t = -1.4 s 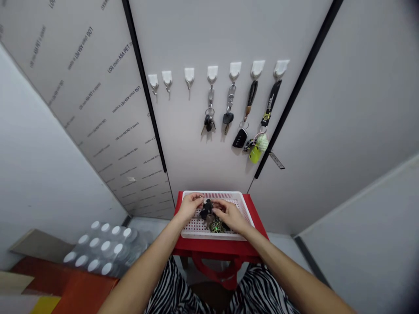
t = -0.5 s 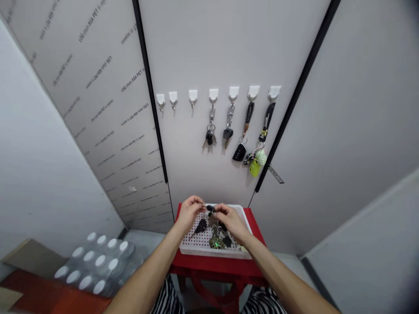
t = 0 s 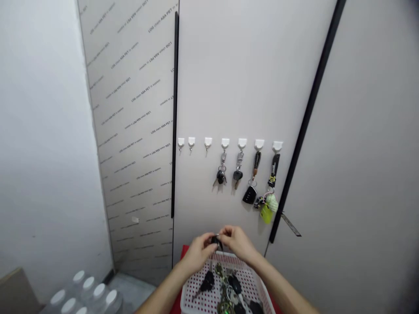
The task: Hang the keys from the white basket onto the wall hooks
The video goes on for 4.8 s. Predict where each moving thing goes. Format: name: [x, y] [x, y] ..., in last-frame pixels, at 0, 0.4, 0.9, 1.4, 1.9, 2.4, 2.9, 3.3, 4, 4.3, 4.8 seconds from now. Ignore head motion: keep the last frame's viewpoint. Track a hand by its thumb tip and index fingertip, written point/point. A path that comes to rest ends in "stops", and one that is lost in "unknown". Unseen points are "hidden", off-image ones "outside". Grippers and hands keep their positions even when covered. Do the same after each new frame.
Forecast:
bunch of small black-headed keys: [217, 242] [208, 173] [205, 161] stops
black key with short silver clasp: hidden hidden hidden hidden hidden [224, 270] [213, 252] [202, 244] [188, 175] [190, 157] [190, 162]
left hand: [216, 245]/[219, 237] [205, 168]/[205, 171] [202, 158]/[203, 164] [213, 267]/[215, 261] [209, 278]/[214, 271] [219, 270]/[224, 261] [210, 247]/[213, 245] [205, 231]/[207, 230] [185, 164]/[186, 164] [187, 150]/[187, 150] [190, 198]/[191, 197]
right hand: [220, 237]/[220, 240] [208, 165]/[208, 167] [211, 158]/[208, 155] [225, 270]/[220, 266] [236, 273]/[229, 265] [229, 264]/[225, 260] [219, 240]/[217, 234] [209, 239]/[205, 234] [187, 162]/[187, 164] [190, 147]/[189, 146] [204, 194]/[201, 190]

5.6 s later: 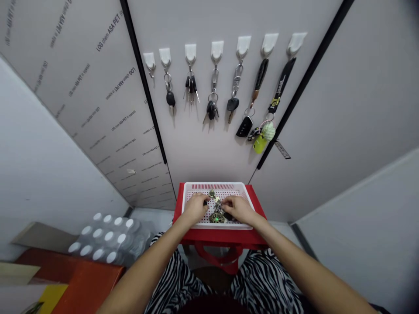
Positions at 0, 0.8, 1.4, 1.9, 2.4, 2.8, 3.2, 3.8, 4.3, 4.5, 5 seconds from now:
black oval-headed keys on ring: [206, 202] [203, 196] [200, 201] [196, 196] [201, 193] [203, 188] [197, 179] [165, 163] [165, 141] [149, 104] [138, 67]
brass key bunch with round medallion: [217, 212] [223, 194] [222, 196] [218, 194] stops
pair of black plastic-headed keys: [242, 215] [242, 215] [242, 215] [242, 215] [231, 192] [219, 198] [217, 213] stops
left hand: [206, 207]/[210, 201] [204, 202]/[209, 196] [201, 189]/[202, 186] [198, 188]/[197, 181] [202, 192]/[201, 183] [205, 186]/[203, 177] [198, 176]/[194, 167] [165, 158]/[160, 151] [168, 141]/[167, 137] [152, 103]/[149, 101] [146, 74]/[142, 72]
right hand: [224, 206]/[223, 208] [226, 186]/[223, 186] [233, 205]/[230, 208] [244, 209]/[239, 210] [234, 195]/[236, 195] [223, 196]/[224, 196] [203, 181]/[203, 185] [170, 167]/[169, 170] [162, 131]/[165, 134] [148, 93]/[150, 95] [147, 72]/[141, 71]

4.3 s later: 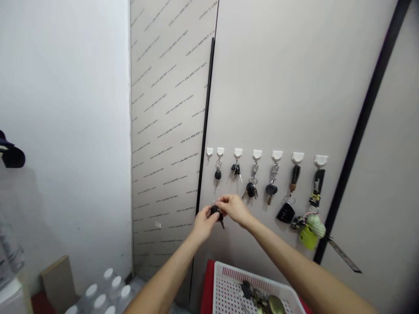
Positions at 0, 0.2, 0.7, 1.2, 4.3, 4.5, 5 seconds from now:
black oval-headed keys on ring: [217, 213] [211, 182] [207, 158] [208, 160] [208, 171] stops
left hand: [219, 213]/[217, 209] [211, 181]/[208, 178] [208, 160]/[205, 158] [209, 162]/[208, 158] [253, 299]/[251, 294] [250, 301]/[250, 296] [300, 224]/[275, 187]
right hand: [215, 203]/[216, 206] [211, 175]/[211, 175] [211, 161]/[206, 158] [212, 164]/[207, 159] outside/[301, 313] outside [340, 236]/[341, 198]

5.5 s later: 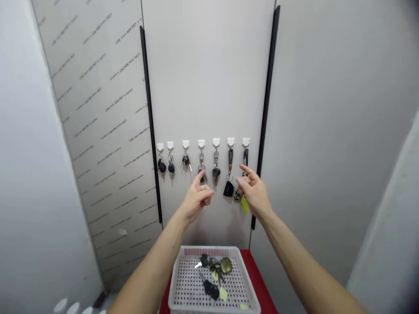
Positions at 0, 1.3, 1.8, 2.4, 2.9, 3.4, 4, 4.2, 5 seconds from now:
bunch of small black-headed keys: [186, 161] [186, 161] [186, 161] [186, 161] [186, 161] [185, 160] [186, 193] [200, 253] hidden
black key with short silver clasp: [171, 167] [171, 167] [171, 167] [171, 167] [171, 167] [171, 165] [176, 194] hidden hidden
black oval-headed keys on ring: [161, 166] [161, 166] [161, 166] [161, 166] [161, 166] [161, 166] [161, 166] [161, 166] [155, 155]
key bunch with long silver clip: [202, 169] [202, 169] [202, 169] [202, 148] [200, 258] hidden hidden hidden hidden
single black key with long silver clip: [216, 169] [216, 169] [215, 167] [214, 152] [210, 257] hidden hidden hidden hidden
black car fob with leather strap: [230, 177] [221, 190] [182, 275] stops
black lanyard keychain with green charms: [245, 188] [228, 256] [216, 267] stops
left hand: [215, 191]/[206, 171] [224, 189]/[225, 191] [198, 196]/[194, 189] [205, 150]/[206, 149] [204, 263]/[206, 260] [174, 168]/[171, 167] [176, 201]/[180, 203] [179, 226]/[181, 222] [154, 156]/[156, 160]
right hand: [241, 177]/[243, 163] [222, 245]/[225, 253] [211, 172]/[214, 173] [213, 146]/[213, 152] [212, 254]/[213, 262] [183, 163]/[187, 160] [188, 194]/[190, 198] [203, 247]/[204, 253] [210, 264]/[206, 268]

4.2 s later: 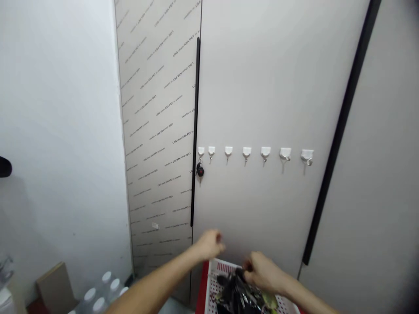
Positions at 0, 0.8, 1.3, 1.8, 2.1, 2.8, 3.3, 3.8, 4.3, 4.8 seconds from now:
black oval-headed keys on ring: [200, 170] [196, 159] hidden hidden hidden hidden hidden hidden hidden hidden
black lanyard keychain with green charms: outside outside outside outside outside outside [290, 279] [291, 260] [276, 269] [279, 265]
left hand: [218, 237]/[219, 232] [198, 160]/[199, 164] [246, 273]/[240, 278] [257, 179]/[261, 209] [257, 204]/[260, 232] [261, 309]/[268, 304] [281, 272]/[278, 263] [273, 241]/[270, 239] [266, 238]/[264, 235] [265, 241]/[262, 237]
right hand: [246, 270]/[247, 276] [254, 293]/[247, 295] [264, 260]/[267, 276] [304, 182]/[300, 211] [288, 207]/[291, 236] [281, 301]/[272, 290] [291, 249]/[286, 242] [301, 241]/[297, 235] [286, 279]/[272, 252] [279, 283]/[279, 260]

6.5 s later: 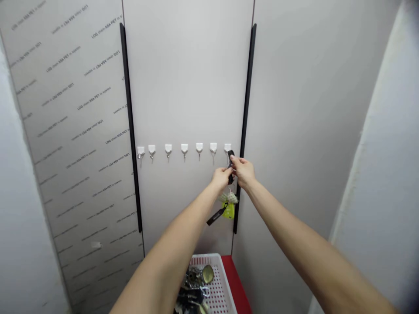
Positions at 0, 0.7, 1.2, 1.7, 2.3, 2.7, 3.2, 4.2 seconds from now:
left hand: [233, 169]/[234, 174] [218, 195]/[220, 193] [173, 279]/[179, 273] [176, 287]/[180, 283] [171, 271]/[173, 270] [169, 257]/[174, 258] [168, 269]/[170, 266] [166, 279]/[171, 278]
right hand: [231, 157]/[233, 162] [228, 172]/[231, 169] [193, 280]/[191, 281] [190, 286]/[191, 290] [202, 262]/[202, 267] [186, 279]/[182, 271] [194, 265]/[195, 271] outside/[172, 305]

